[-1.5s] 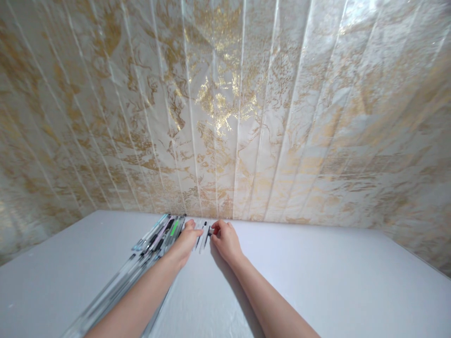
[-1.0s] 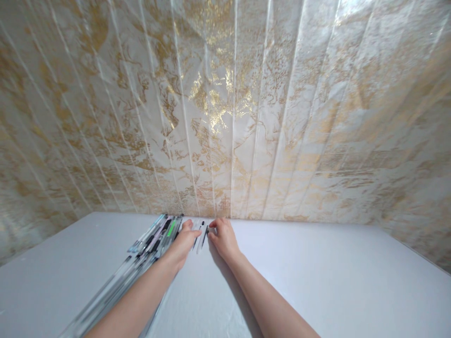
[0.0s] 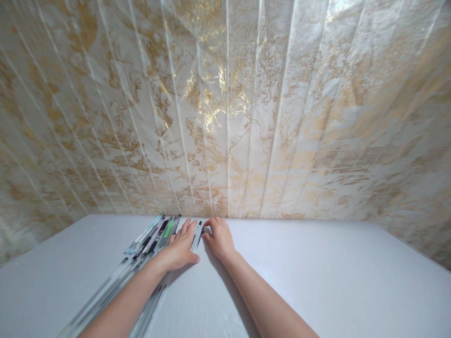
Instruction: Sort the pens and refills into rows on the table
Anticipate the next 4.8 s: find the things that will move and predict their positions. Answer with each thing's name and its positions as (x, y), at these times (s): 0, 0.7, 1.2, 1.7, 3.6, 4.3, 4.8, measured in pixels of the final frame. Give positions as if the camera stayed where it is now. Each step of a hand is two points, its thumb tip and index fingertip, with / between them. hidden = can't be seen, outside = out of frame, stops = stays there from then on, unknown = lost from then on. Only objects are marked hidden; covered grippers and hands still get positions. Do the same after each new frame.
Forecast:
clear pen: hidden hidden hidden hidden (218, 226) (235, 257) (236, 258)
left hand: (195, 258)/(196, 222) (197, 246)/(199, 227) (206, 246)/(198, 224) (203, 240)/(197, 220) (213, 235)/(214, 245) (230, 259)/(227, 270) (234, 268)/(227, 265)
right hand: (208, 233)/(205, 227) (208, 233)/(203, 228) (207, 232)/(203, 228) (216, 216)/(213, 215) (208, 317)/(210, 308) (249, 240)/(262, 256) (252, 238)/(265, 255)

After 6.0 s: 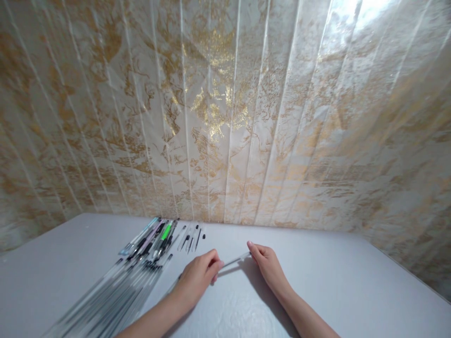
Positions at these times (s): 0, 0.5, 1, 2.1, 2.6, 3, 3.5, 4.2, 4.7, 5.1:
clear pen: (232, 262) (232, 260) (232, 260) (227, 279) (212, 240) hidden hidden hidden hidden hidden
black ink refill: hidden hidden hidden (263, 247) (222, 246) (210, 237) (207, 240) stops
left hand: (222, 263)/(217, 273) (222, 261)/(220, 277) (222, 265)/(219, 277) (215, 283)/(209, 300) (213, 268)/(206, 251) (204, 255)/(205, 245) (201, 252)/(203, 241) (186, 248)/(191, 222) (172, 238)/(177, 226) (171, 236)/(175, 231)
right hand: (247, 242)/(259, 260) (247, 242)/(257, 260) (246, 243)/(257, 261) (273, 229)/(269, 238) (227, 232)/(227, 234) (209, 238)/(214, 231) (210, 232)/(208, 228) (218, 226)/(216, 228) (217, 228)/(211, 222) (218, 229)/(210, 223)

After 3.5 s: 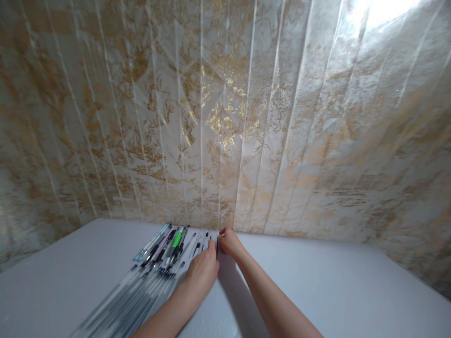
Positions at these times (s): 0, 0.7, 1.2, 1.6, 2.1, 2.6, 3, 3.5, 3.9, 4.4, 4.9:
clear pen: hidden hidden hidden hidden hidden hidden (206, 225) (238, 268) (225, 262) (242, 281) (246, 281)
left hand: (213, 261)/(214, 249) (199, 256)/(203, 230) (185, 245)/(189, 233) (183, 243)/(187, 238) (181, 241)/(185, 241) (189, 246)/(186, 245) (202, 234)/(203, 238) (236, 278)/(236, 280) (213, 270)/(216, 275) (225, 288)/(235, 293) (239, 290)/(240, 291)
right hand: (221, 240)/(218, 235) (228, 234)/(226, 236) (227, 236)/(220, 230) (228, 238)/(220, 230) (229, 246)/(222, 237) (224, 245)/(219, 236) (225, 247)/(223, 239) (227, 251)/(222, 243) (241, 244)/(234, 253) (257, 264)/(260, 290) (258, 263)/(268, 280)

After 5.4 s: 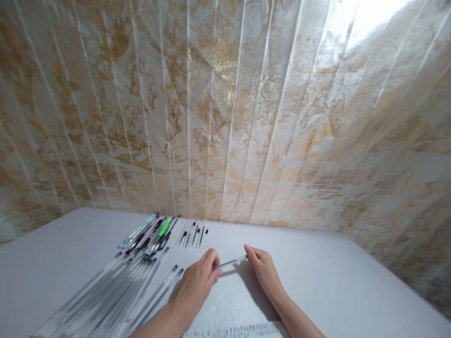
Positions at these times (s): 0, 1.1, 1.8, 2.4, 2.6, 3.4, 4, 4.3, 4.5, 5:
clear pen: (230, 262) (231, 264) (225, 259) (224, 256) (223, 257) (210, 236) (205, 237) stops
black ink refill: hidden hidden hidden hidden (240, 250) (215, 238) (209, 241) stops
left hand: (217, 272)/(219, 270) (221, 267)/(221, 280) (213, 265)/(218, 269) (218, 261)/(220, 261) (217, 262)/(221, 261) (214, 259)/(208, 246) (200, 266)/(200, 250) (205, 268)/(204, 248) (205, 267)/(204, 247) (203, 272)/(205, 251)
right hand: (245, 245)/(254, 261) (245, 247)/(252, 261) (240, 253)/(237, 250) (241, 249)/(236, 249) (254, 239)/(247, 243) (218, 226)/(219, 226) (217, 231)/(215, 228) (214, 238)/(212, 235) stops

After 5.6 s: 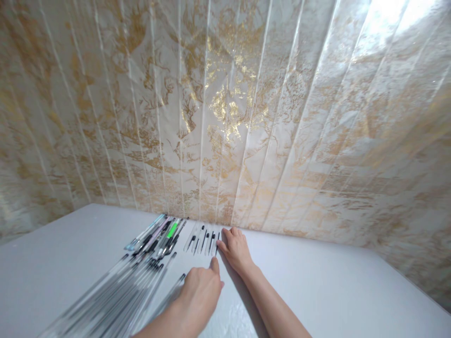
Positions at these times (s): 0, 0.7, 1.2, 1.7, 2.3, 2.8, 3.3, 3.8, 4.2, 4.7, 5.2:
small black pen cap: hidden hidden hidden hidden (228, 238) (220, 241) (219, 243) stops
left hand: (214, 281)/(215, 259) (222, 251)/(211, 233) (228, 292)/(229, 268) (226, 286)/(224, 264) (227, 285)/(223, 260) (227, 285)/(223, 262) (226, 286)/(225, 264) (227, 285)/(223, 260) (227, 286)/(223, 259) (229, 284)/(228, 263) (152, 229)/(147, 230)
right hand: (221, 240)/(222, 234) (218, 254)/(218, 256) (233, 238)/(229, 229) (235, 234)/(228, 233) (232, 244)/(223, 236) (228, 246)/(221, 242) (224, 242)/(219, 241) (226, 245)/(219, 242) (224, 249)/(219, 244) (225, 240)/(224, 237) (256, 270)/(254, 266)

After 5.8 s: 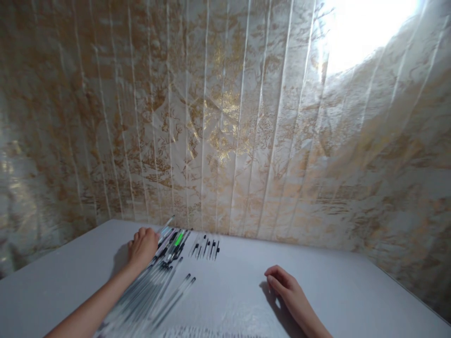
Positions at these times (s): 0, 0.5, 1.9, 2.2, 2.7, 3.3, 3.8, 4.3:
clear pen: (165, 226) (237, 283) (239, 292) (238, 295) (238, 293) (230, 283) (231, 288) (226, 295)
left hand: (160, 234)/(158, 238) (225, 293)/(228, 297) (222, 297)/(224, 307) (222, 306)/(226, 298) (224, 302)/(226, 300) (219, 288)/(224, 292) (225, 293)/(232, 289) (210, 310)/(217, 297)
right hand: (266, 274)/(266, 279) (251, 267)/(259, 288) (252, 275)/(263, 298) (252, 275)/(264, 300) (253, 277)/(263, 298) (249, 280)/(247, 276) (255, 273)/(249, 274) (284, 247)/(283, 258)

